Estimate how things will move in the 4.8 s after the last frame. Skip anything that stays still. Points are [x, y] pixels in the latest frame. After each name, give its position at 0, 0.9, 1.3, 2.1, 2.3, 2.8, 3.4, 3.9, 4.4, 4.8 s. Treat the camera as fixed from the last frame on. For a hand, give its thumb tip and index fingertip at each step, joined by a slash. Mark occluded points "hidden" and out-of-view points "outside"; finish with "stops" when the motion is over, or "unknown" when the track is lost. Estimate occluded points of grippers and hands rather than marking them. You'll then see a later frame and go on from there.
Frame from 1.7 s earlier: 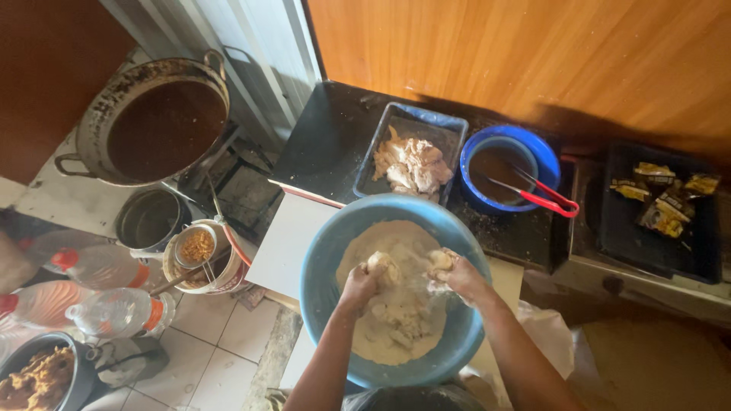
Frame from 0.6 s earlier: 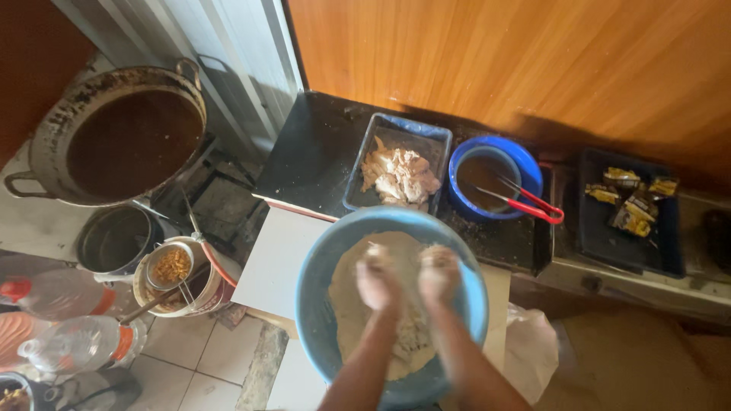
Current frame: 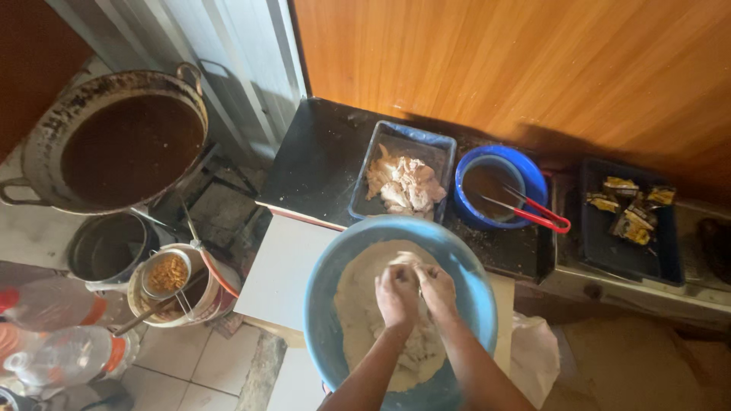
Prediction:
handful of floured chicken pieces: [409, 265] [436, 260] [435, 254] hidden hidden hidden hidden hidden hidden hidden
handful of floured chicken pieces: hidden hidden hidden hidden hidden [400, 301] [431, 297] [433, 289] [406, 286] [434, 296]
left hand: [405, 275]/[396, 265] [389, 265]/[384, 267] [385, 265]/[388, 260] [406, 310]/[387, 293] [379, 306]/[354, 306] [383, 301]/[384, 294] [389, 279]/[383, 285] [392, 281]/[387, 289] [386, 298]/[386, 285] [375, 303]/[368, 291]
right hand: [420, 266]/[419, 272] [435, 266]/[441, 262] [435, 264]/[441, 260] [419, 264]/[427, 259] [392, 293]/[402, 284] [413, 298]/[406, 300] [425, 297]/[422, 286] [423, 291]/[423, 270] [415, 291]/[412, 276] [428, 294]/[427, 284]

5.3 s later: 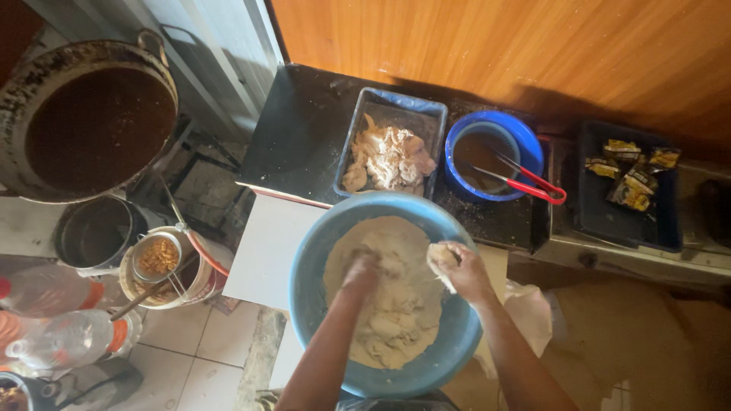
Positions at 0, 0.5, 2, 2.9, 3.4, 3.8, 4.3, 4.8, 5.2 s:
handful of floured chicken pieces: [441, 260] [435, 238] [443, 246] [419, 249] [411, 187] [397, 156] hidden hidden hidden
handful of floured chicken pieces: hidden hidden hidden hidden hidden hidden [396, 284] [419, 267] [425, 261]
left hand: [378, 270]/[376, 263] [380, 243]/[377, 252] [378, 248]/[373, 248] [380, 242]/[381, 242] [342, 252]/[340, 250] [380, 296]/[364, 293] [388, 279]/[387, 275] [381, 246]/[377, 252] [373, 251]/[370, 246]
right hand: [440, 261]/[443, 245] [424, 243]/[431, 236] [441, 248]/[438, 243] [422, 246]/[432, 239] [404, 183]/[427, 166] [414, 272]/[423, 279] [410, 268]/[403, 269] [418, 265]/[416, 255] [425, 264]/[425, 253]

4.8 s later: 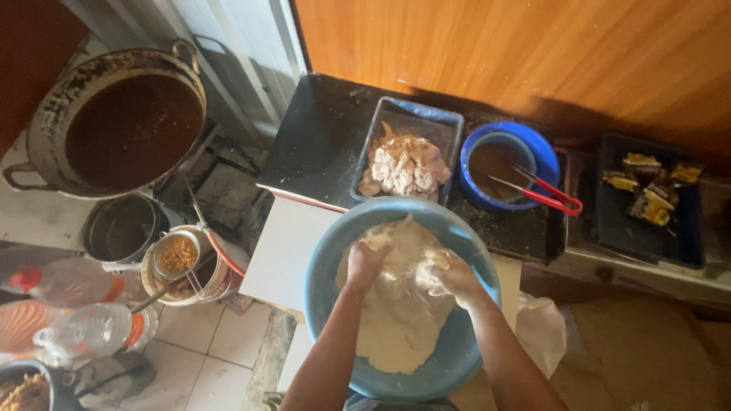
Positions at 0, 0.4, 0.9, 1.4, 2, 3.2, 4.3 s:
handful of floured chicken pieces: [429, 269] [436, 263] [446, 237] [436, 235] [425, 243] [418, 248] hidden
left hand: [392, 247]/[388, 254] [384, 252]/[381, 247] [393, 248]/[380, 248] [386, 244]/[373, 243] [383, 246]/[377, 252] [392, 252]/[391, 246] [372, 259]/[363, 263]
right hand: [428, 268]/[427, 258] [436, 267]/[436, 256] [438, 245]/[443, 239] [435, 244]/[442, 240] [423, 249]/[437, 234] [426, 252]/[430, 253] [393, 249]/[406, 244]

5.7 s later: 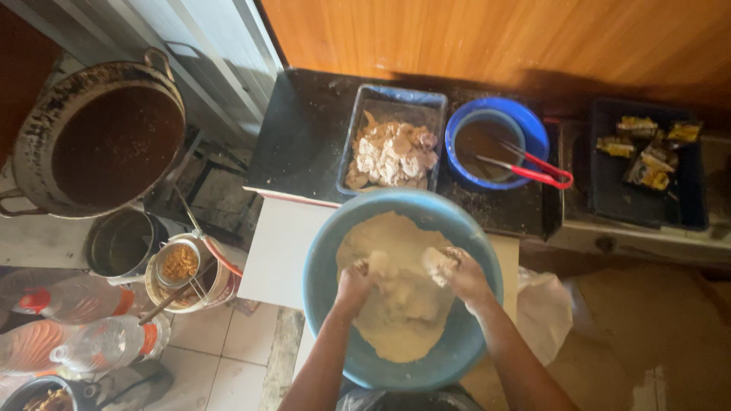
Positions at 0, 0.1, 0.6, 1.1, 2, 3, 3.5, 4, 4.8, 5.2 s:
handful of floured chicken pieces: [436, 264] [437, 264] [432, 230] [389, 244] [437, 234] [422, 235] [418, 165] [419, 140] hidden hidden
handful of floured chicken pieces: hidden hidden hidden hidden hidden hidden hidden hidden [420, 248] [437, 235]
left hand: [382, 274]/[379, 271] [371, 263]/[366, 265] [380, 247]/[357, 239] [384, 245]/[372, 229] [387, 251]/[390, 238] [373, 244]/[374, 237] [420, 313]/[393, 286] [402, 287]/[393, 282] [380, 246]/[383, 249] [380, 240]/[376, 239]
right hand: [437, 268]/[442, 252] [440, 264]/[444, 253] [415, 236]/[422, 234] [425, 245]/[415, 234] [434, 246]/[441, 243] [423, 238]/[425, 243] [408, 169]/[413, 162] [421, 275]/[415, 285] [428, 254]/[425, 239] [431, 246]/[431, 231]

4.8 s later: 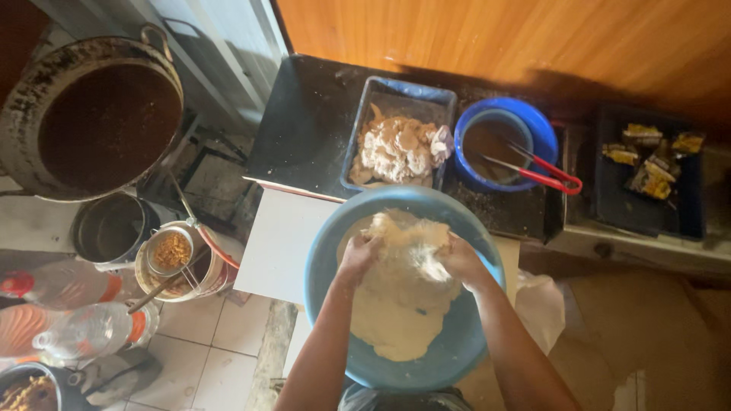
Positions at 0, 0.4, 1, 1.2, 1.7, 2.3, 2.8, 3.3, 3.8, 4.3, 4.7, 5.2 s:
large light-blue basin of flour: [404, 289] [404, 289] [404, 289] [404, 289] [404, 289] [404, 289] [404, 289] [404, 289] [411, 296] [390, 284] [371, 281] [357, 277]
handful of floured chicken pieces: [420, 245] [438, 233] [429, 231] [396, 233] [438, 226] [455, 238] [444, 236] [433, 239] [436, 147] [427, 114] stops
left hand: [382, 242]/[384, 246] [382, 237]/[377, 235] [389, 243]/[378, 241] [396, 242]/[378, 238] [357, 222]/[363, 221] [376, 247]/[379, 242] [384, 246]/[383, 238] [389, 243]/[388, 235] [339, 261]/[315, 233] [312, 233]/[303, 224] [305, 232]/[277, 219] [415, 226]/[394, 209]
right hand: [431, 253]/[428, 238] [433, 245]/[434, 229] [425, 245]/[434, 226] [419, 244]/[418, 227] [437, 237]/[432, 231] [445, 244]/[442, 242] [444, 239]/[440, 245] [440, 251]/[439, 249] [423, 165]/[433, 152] [440, 242]/[447, 239] [535, 180]/[548, 163] [553, 176]/[558, 180]

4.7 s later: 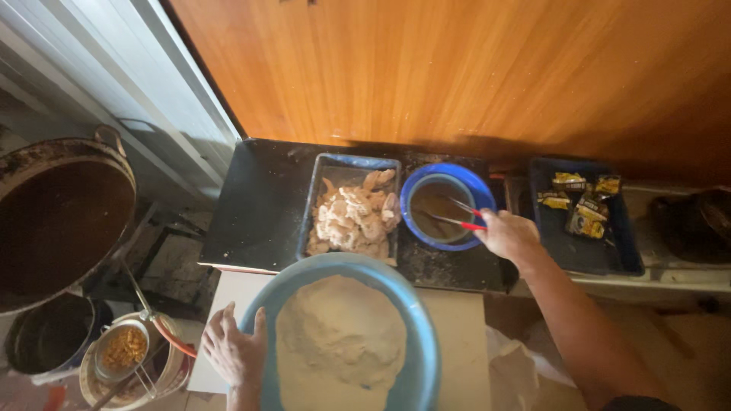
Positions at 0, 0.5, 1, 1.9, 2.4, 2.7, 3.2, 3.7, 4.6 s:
red-handled metal tongs: [468, 218] [480, 226] [465, 217] [469, 217] [459, 212] [474, 206] [477, 215] [529, 221] [490, 198]
large light-blue basin of flour: [338, 352] [322, 349] stops
handful of floured chicken pieces: hidden [346, 210] [333, 206] [335, 204] [314, 197] [305, 186] [430, 172] [438, 200] [424, 220]
left hand: [260, 313]/[230, 305] [367, 293]/[343, 279] [368, 218]/[323, 186] [368, 216]/[335, 187] [332, 206]/[309, 190] [323, 193]/[315, 172] [446, 170]/[438, 139] [448, 209]/[444, 182] [372, 206]/[373, 194]
right hand: [475, 233]/[485, 215] [491, 228]/[496, 230] [472, 226]/[474, 216] [488, 228]/[492, 225] [471, 223]/[469, 214] [490, 217]/[498, 215] [488, 230]/[495, 226] [549, 248]/[559, 232] [508, 217]/[514, 211]

